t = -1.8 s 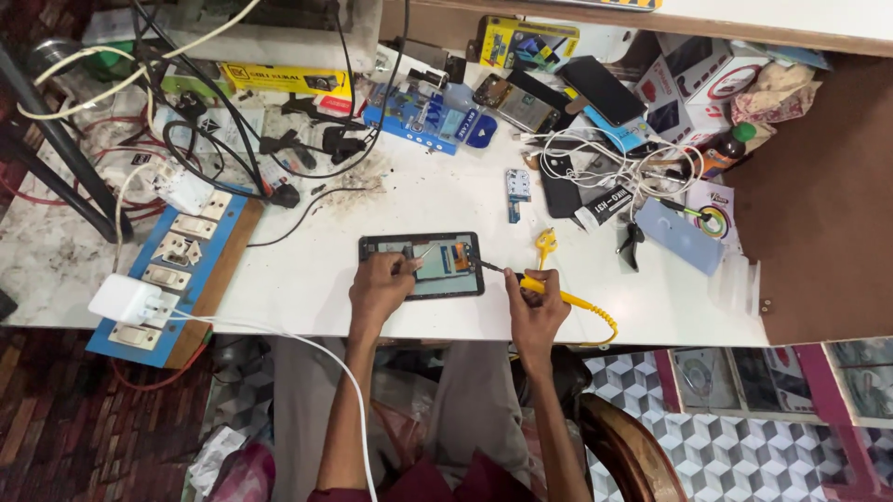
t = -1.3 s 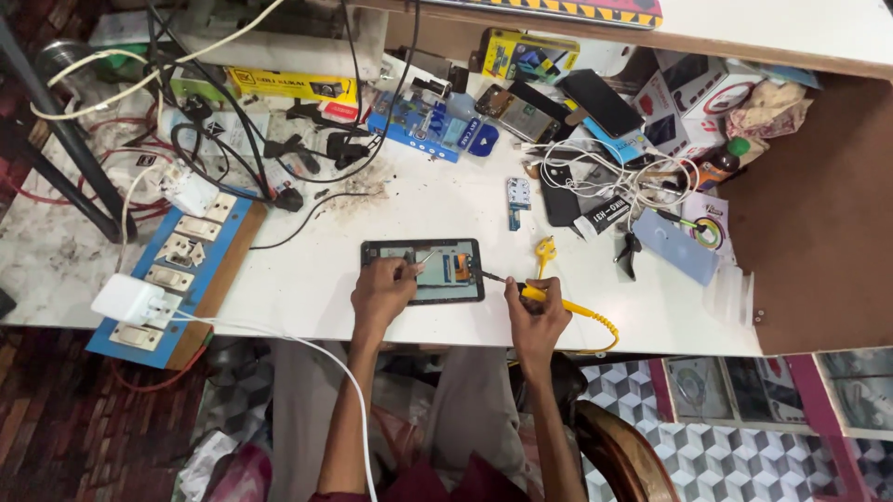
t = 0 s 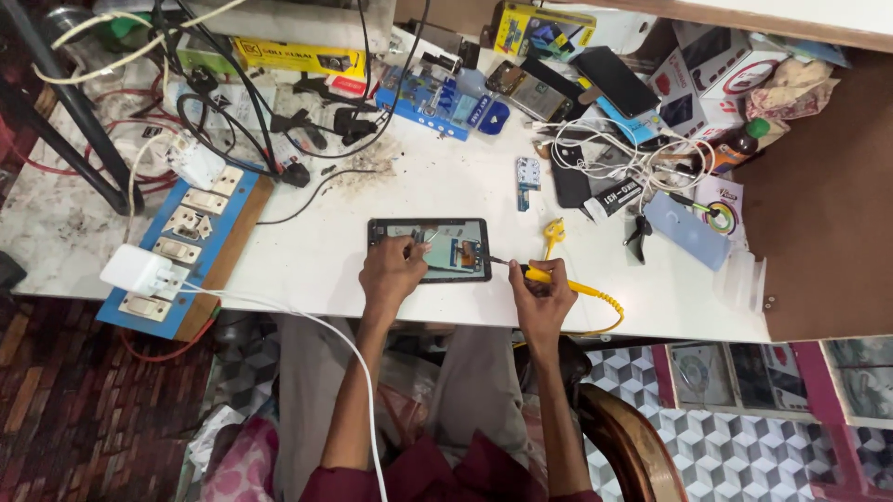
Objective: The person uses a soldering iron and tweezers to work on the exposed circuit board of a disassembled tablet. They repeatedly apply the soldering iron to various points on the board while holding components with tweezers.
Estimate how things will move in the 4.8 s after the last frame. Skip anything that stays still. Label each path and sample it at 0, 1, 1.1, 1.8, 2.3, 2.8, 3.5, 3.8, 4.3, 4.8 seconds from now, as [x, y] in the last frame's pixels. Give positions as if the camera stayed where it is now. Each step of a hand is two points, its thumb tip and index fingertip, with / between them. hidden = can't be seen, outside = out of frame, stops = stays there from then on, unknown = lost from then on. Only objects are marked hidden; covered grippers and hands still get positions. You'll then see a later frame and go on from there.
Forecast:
small display module with orange flex circuit: [451, 254] [448, 242] [450, 242] [449, 240] [451, 242] [450, 241] [452, 244] [452, 245] [448, 235] [448, 234]

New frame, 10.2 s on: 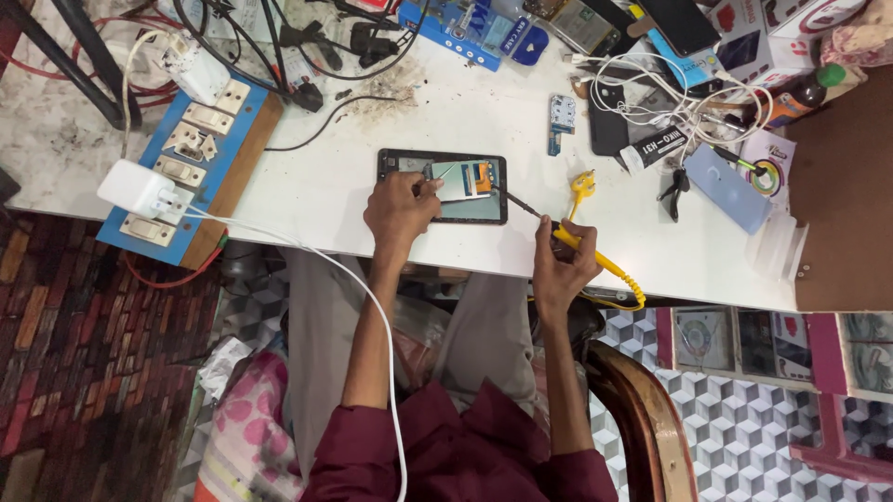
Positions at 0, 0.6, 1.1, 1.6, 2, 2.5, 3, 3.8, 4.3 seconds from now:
yellow soldering iron: [565, 237] [567, 232] [587, 218] [568, 227] [557, 226] stops
left hand: [440, 190]/[430, 208] [439, 190]/[432, 209] [422, 188]/[411, 208] [426, 189]/[421, 211] [426, 193]/[416, 208] stops
right hand: [545, 220]/[559, 226] [548, 213]/[564, 221] [569, 198]/[583, 207] [544, 214]/[562, 219] [531, 216]/[549, 219] stops

